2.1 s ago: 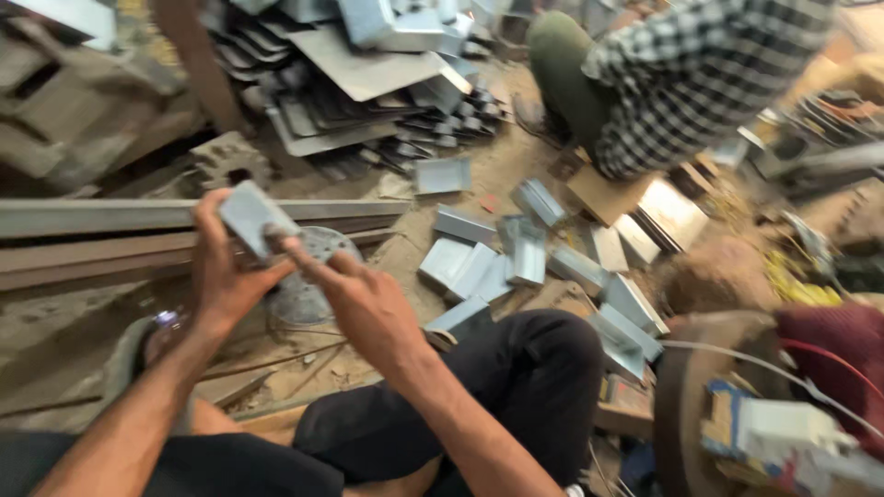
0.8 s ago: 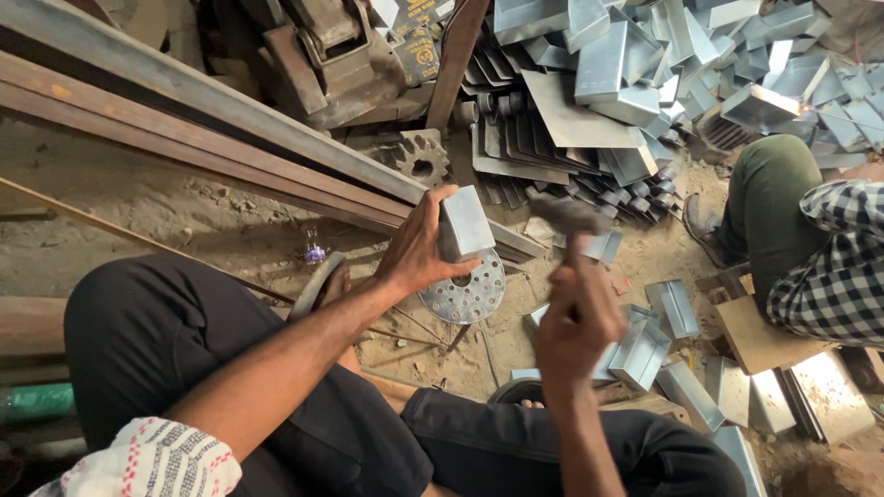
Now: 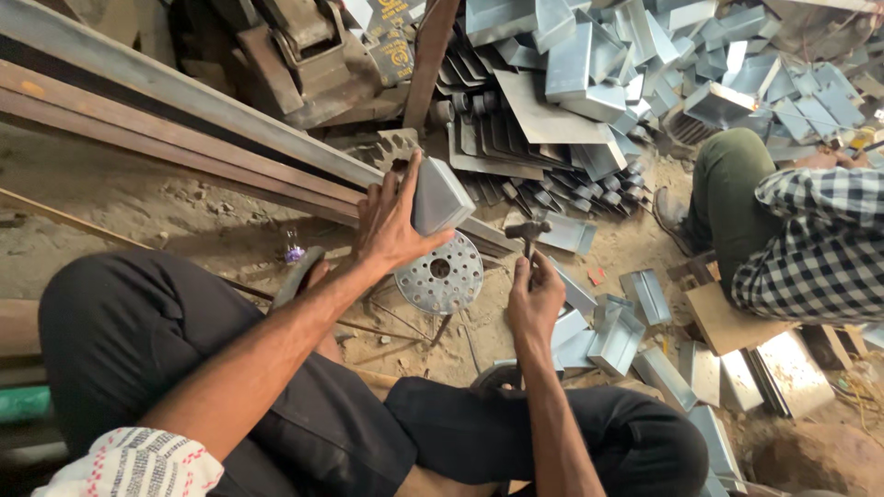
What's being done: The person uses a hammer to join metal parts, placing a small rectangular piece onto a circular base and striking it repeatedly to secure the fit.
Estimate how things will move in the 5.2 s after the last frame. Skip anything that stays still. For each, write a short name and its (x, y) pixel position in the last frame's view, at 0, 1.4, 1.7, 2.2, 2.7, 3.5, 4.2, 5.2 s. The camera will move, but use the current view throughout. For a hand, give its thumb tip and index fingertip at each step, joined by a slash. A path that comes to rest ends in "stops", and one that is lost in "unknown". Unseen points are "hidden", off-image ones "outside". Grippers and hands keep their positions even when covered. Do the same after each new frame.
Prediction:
small rectangular sheet-metal box: (439, 197) (412, 271) (405, 269) (406, 267) (415, 262) (428, 258) (419, 264) (459, 243)
hammer: (528, 233) (522, 231) (485, 239) (472, 223) (489, 235) (491, 251) (520, 233) (523, 231)
left hand: (448, 242)/(410, 153) (435, 267)/(418, 245) (427, 259)/(418, 271) (429, 260)/(420, 269) (429, 237)/(426, 242) (436, 224)/(425, 234) (439, 246)/(423, 248) (436, 195)/(458, 229)
right hand: (523, 256)/(527, 249) (524, 254)/(527, 244) (497, 260)/(499, 246) (482, 244)/(482, 226) (496, 253)/(500, 264) (493, 269)/(486, 246) (521, 263)/(525, 255) (488, 265)/(517, 272)

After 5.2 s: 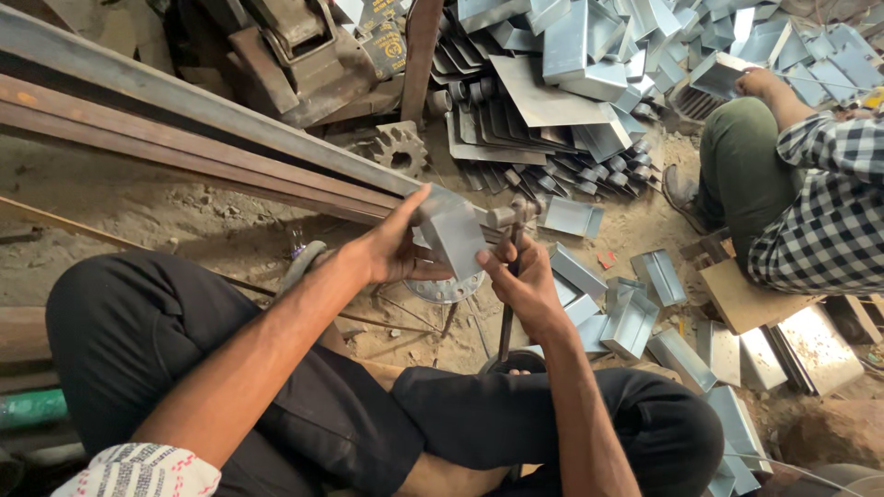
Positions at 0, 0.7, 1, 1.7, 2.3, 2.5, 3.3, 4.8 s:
small rectangular sheet-metal box: (452, 235) (470, 222) (469, 224) (468, 222) (461, 228) (465, 228) (464, 231) (470, 227)
hammer: (514, 218) (529, 210) (522, 212) (516, 211) (527, 194) (634, 180) (466, 176) (607, 254)
left hand: (426, 188)/(452, 222) (479, 267)/(463, 191) (477, 266)/(458, 192) (475, 265)/(458, 191) (456, 275)/(437, 184) (459, 275)/(442, 186) (456, 275)/(442, 193) (456, 277)/(447, 192)
right hand: (481, 254)/(510, 260) (492, 239)/(511, 245) (485, 238)/(492, 225) (483, 238)/(486, 225) (539, 222)/(537, 207) (594, 208)/(594, 199) (494, 194)/(488, 169) (607, 262)/(607, 262)

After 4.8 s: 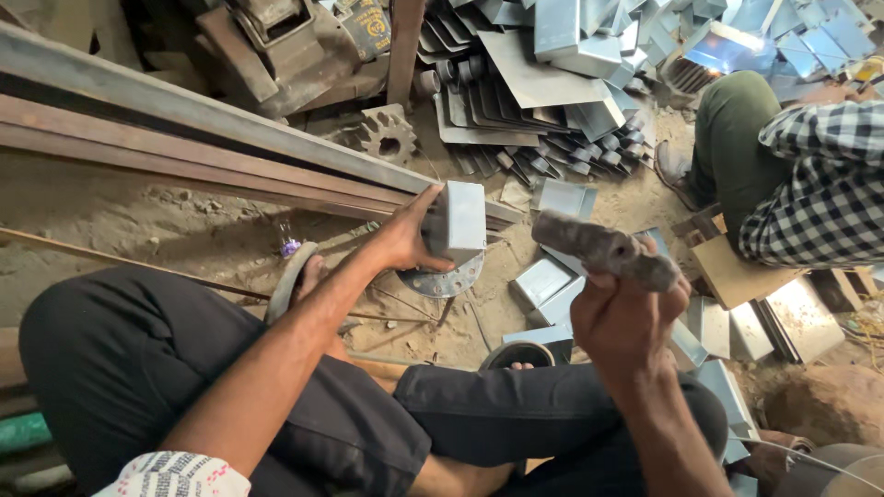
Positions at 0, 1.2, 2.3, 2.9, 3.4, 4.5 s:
small rectangular sheet-metal box: (461, 221) (459, 226) (466, 231) (460, 230) (440, 247) (444, 230)
hammer: (605, 251) (537, 240) (584, 229) (509, 147) (529, 192) (518, 200)
left hand: (449, 272)/(436, 185) (447, 270)/(435, 185) (448, 277)/(446, 196) (441, 280)/(438, 199) (430, 288)/(440, 207) (440, 258)/(430, 219)
right hand: (606, 259)/(605, 259) (541, 256)/(547, 235) (596, 242)/(597, 233) (522, 177)/(516, 172) (539, 207)/(541, 207) (520, 221)/(530, 226)

